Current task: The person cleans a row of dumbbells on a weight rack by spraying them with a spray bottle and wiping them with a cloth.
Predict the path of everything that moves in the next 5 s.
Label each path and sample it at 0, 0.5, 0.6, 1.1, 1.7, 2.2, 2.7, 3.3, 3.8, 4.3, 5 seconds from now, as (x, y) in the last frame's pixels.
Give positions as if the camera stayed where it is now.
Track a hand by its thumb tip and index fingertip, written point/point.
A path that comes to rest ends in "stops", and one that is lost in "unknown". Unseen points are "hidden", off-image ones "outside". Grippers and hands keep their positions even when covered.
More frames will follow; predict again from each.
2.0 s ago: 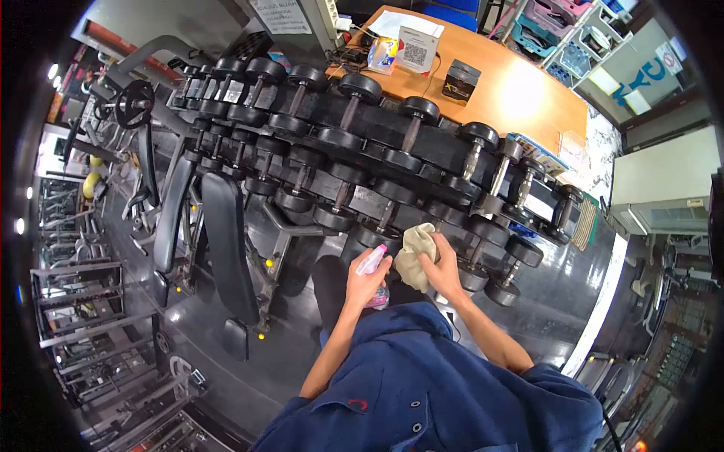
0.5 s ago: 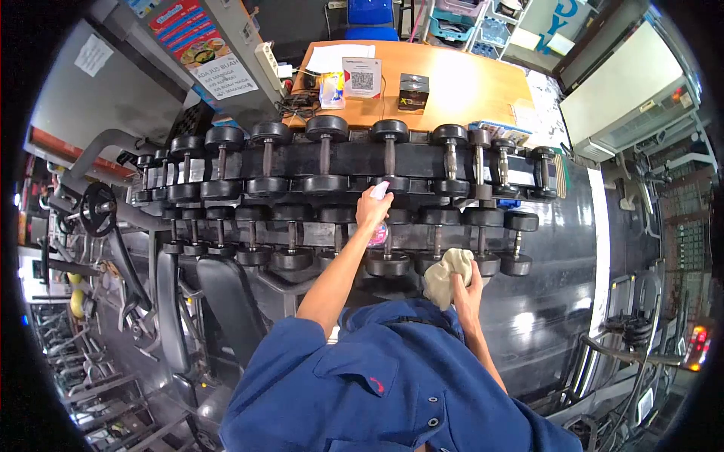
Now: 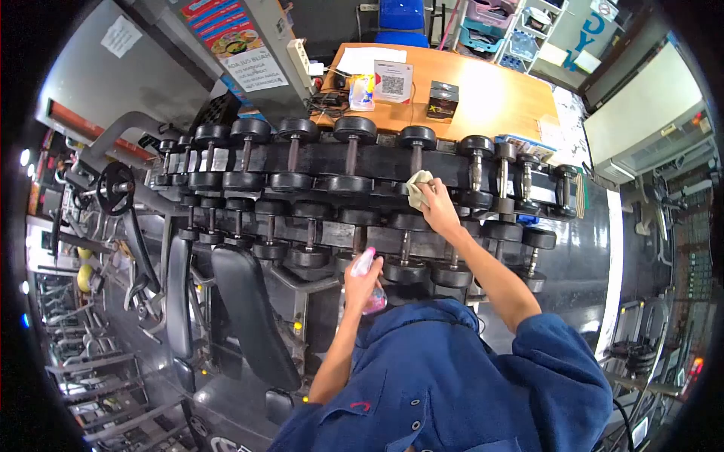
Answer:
pink spray bottle: (369, 282) (380, 285) (379, 284) (390, 287) (392, 286) (389, 284) (386, 272) (400, 160) (392, 172) (372, 263) (360, 265)
beige cleaning cloth: (419, 190) (413, 194) (408, 195) (404, 191) (419, 203) (382, 202) (436, 131) (477, 236) (470, 202) (417, 130) (413, 141)
left hand: (381, 259)/(377, 257) (392, 264)/(387, 273) (392, 265)/(387, 275) (404, 269)/(398, 275) (406, 267)/(400, 273) (403, 265)/(398, 272) (400, 254)/(395, 260) (418, 141)/(416, 136) (412, 153)/(406, 147) (389, 247)/(386, 251) (373, 249)/(369, 255)
right hand: (424, 203)/(420, 188) (388, 200)/(387, 194) (389, 205)/(387, 198) (404, 193)/(404, 182) (432, 195)/(430, 193) (393, 191)/(385, 191) (441, 124)/(450, 114) (485, 231)/(490, 226) (474, 197)/(483, 189) (417, 135)/(418, 120) (392, 147)/(393, 142)

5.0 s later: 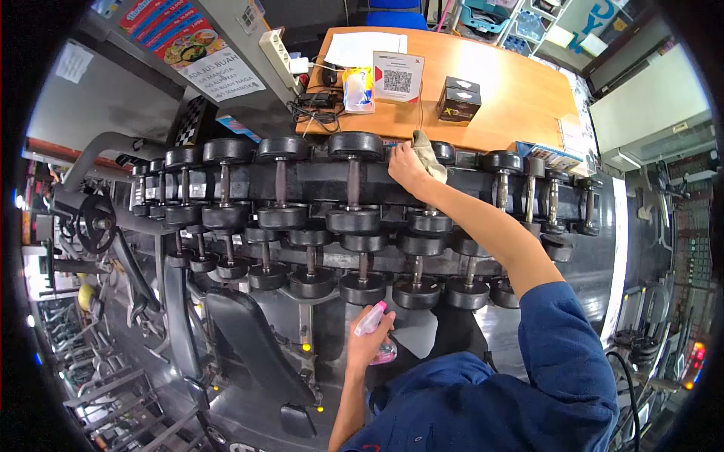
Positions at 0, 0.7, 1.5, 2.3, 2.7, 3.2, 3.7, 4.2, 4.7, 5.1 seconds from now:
pink spray bottle: (378, 333) (395, 326) (397, 334) (311, 371) (257, 360) (263, 353) (283, 352) (279, 388) (264, 393) (257, 392)
beige cleaning cloth: (428, 157) (450, 161) (442, 165) (434, 314) (382, 345) (381, 349) (426, 366) (413, 399) (367, 412) (347, 407)
left hand: (393, 315)/(388, 320) (415, 308)/(408, 311) (418, 316)/(412, 319) (316, 353)/(317, 352) (262, 343)/(264, 340) (272, 337)/(274, 334) (297, 337)/(299, 330) (290, 378)/(292, 367) (274, 384)/(275, 374) (266, 382)/(267, 374)
right hand: (402, 166)/(403, 159) (462, 157)/(464, 146) (434, 172)/(454, 163) (440, 314)/(450, 296) (391, 346)/(401, 329) (389, 351)/(399, 334) (434, 370)/(449, 361) (420, 401)/(439, 392) (371, 413)/(383, 406) (351, 411)/(358, 402)

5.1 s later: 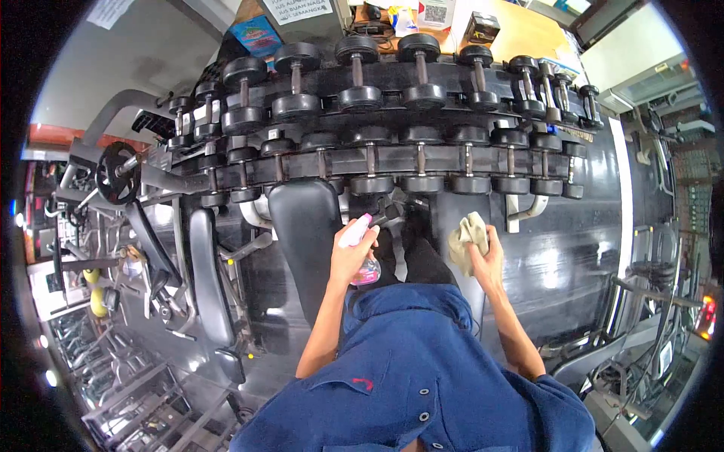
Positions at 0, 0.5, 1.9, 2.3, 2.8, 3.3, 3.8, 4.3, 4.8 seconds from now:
pink spray bottle: (362, 252) (392, 230) (415, 115) (408, 114) (390, 144) (383, 145) (375, 154) (388, 145) (393, 148)
beige cleaning cloth: (466, 242) (504, 222) (490, 135) (480, 118) (434, 85) (403, 82) (411, 101) (418, 75) (443, 108)
left hand: (377, 229)/(374, 224) (405, 205)/(401, 201) (432, 95)/(429, 99) (422, 92)/(417, 92) (403, 122)/(399, 127) (395, 123)/(392, 130) (386, 133)/(382, 136) (400, 125)/(396, 130) (406, 128)/(403, 134)
right hand: (472, 243)/(476, 230) (509, 223)/(512, 209) (498, 133)/(504, 123) (488, 115)/(492, 104) (431, 87)/(442, 73) (410, 92)/(400, 81) (397, 112)/(395, 107) (425, 90)/(423, 75) (450, 98)/(441, 103)

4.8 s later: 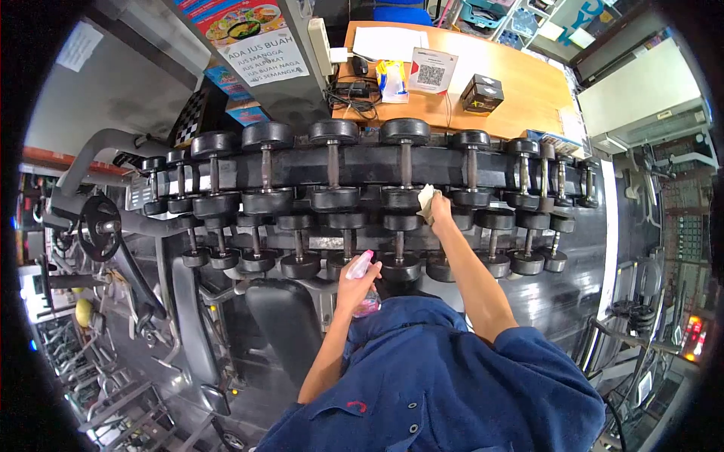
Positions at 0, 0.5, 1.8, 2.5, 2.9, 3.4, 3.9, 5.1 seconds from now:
pink spray bottle: (364, 284) (356, 272) (359, 270) (388, 157) (373, 156) (363, 185) (364, 230) (356, 234)
beige cleaning cloth: (427, 202) (420, 193) (387, 198) (444, 268) (454, 227) (410, 124) (409, 123) (425, 137)
left hand: (379, 263)/(375, 265) (370, 251)/(366, 255) (377, 248)/(372, 251) (411, 137)/(408, 131) (391, 134)/(387, 129) (381, 161)/(379, 159) (386, 208)/(382, 215) (377, 216)/(374, 220)
right hand: (435, 192)/(425, 195) (412, 174)/(417, 181) (389, 202)/(390, 191) (451, 265)/(448, 263) (464, 223)/(460, 222) (412, 133)/(418, 113) (380, 132)/(379, 122) (433, 129)/(431, 130)

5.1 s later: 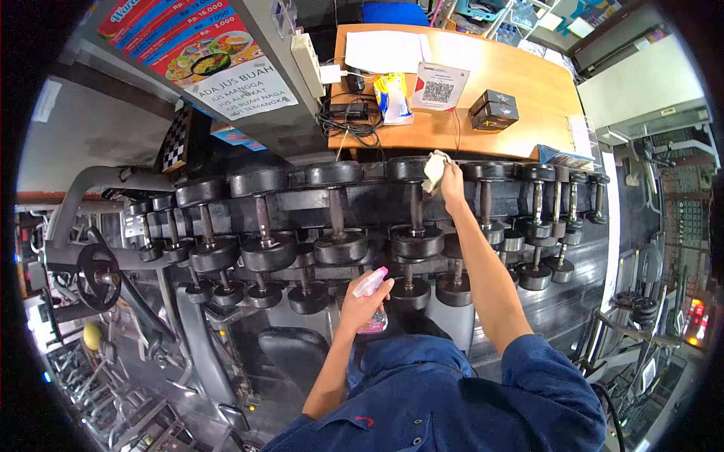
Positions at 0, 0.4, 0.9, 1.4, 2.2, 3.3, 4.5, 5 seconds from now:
pink spray bottle: (371, 301) (364, 299) (367, 301) (309, 237) (294, 220) (296, 284) (299, 309) (316, 310)
beige cleaning cloth: (436, 171) (435, 170) (394, 163) (437, 254) (388, 226) (332, 169) (349, 172) (356, 212)
left hand: (392, 281)/(388, 283) (384, 277)/(380, 280) (388, 279)/(386, 278) (325, 214)/(314, 218) (308, 195)/(304, 201) (307, 263)/(303, 272) (310, 290)/(308, 296) (330, 291)/(326, 296)
right hand: (445, 163)/(441, 161) (445, 156)/(439, 152) (378, 162)/(381, 157) (456, 240)/(444, 234) (406, 211)/(398, 204) (300, 183)/(303, 173) (362, 154)/(359, 153) (370, 199)/(364, 196)

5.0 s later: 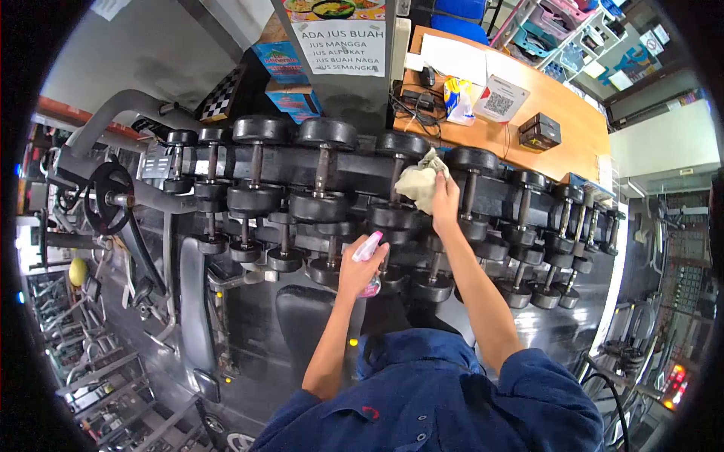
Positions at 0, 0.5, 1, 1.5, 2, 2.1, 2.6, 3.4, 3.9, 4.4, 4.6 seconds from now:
pink spray bottle: (368, 264) (381, 257) (365, 259) (353, 288) (349, 288) (348, 288) (346, 295) (362, 302) (369, 294) (382, 341) (387, 372)
beige cleaning cloth: (422, 182) (456, 293) (446, 275) (394, 222) (391, 211) (387, 214) (392, 216) (417, 228) (400, 249) (454, 320) (462, 345)
left hand: (388, 246)/(381, 252) (402, 238)/(394, 234) (381, 232)/(374, 232) (365, 264)/(363, 265) (360, 265)/(357, 270) (359, 265)/(356, 271) (355, 273)/(352, 276) (376, 282)/(372, 281) (383, 273)/(379, 277) (398, 322)/(395, 319) (401, 353)/(398, 349)
right hand: (439, 172)/(431, 171) (477, 287)/(466, 280) (463, 270)/(457, 259) (396, 239)/(387, 217) (367, 232)/(360, 215) (367, 236)/(363, 221) (374, 239)/(366, 224) (423, 212)/(412, 212) (418, 236)/(407, 232) (465, 304)/(454, 301) (471, 325)/(459, 330)

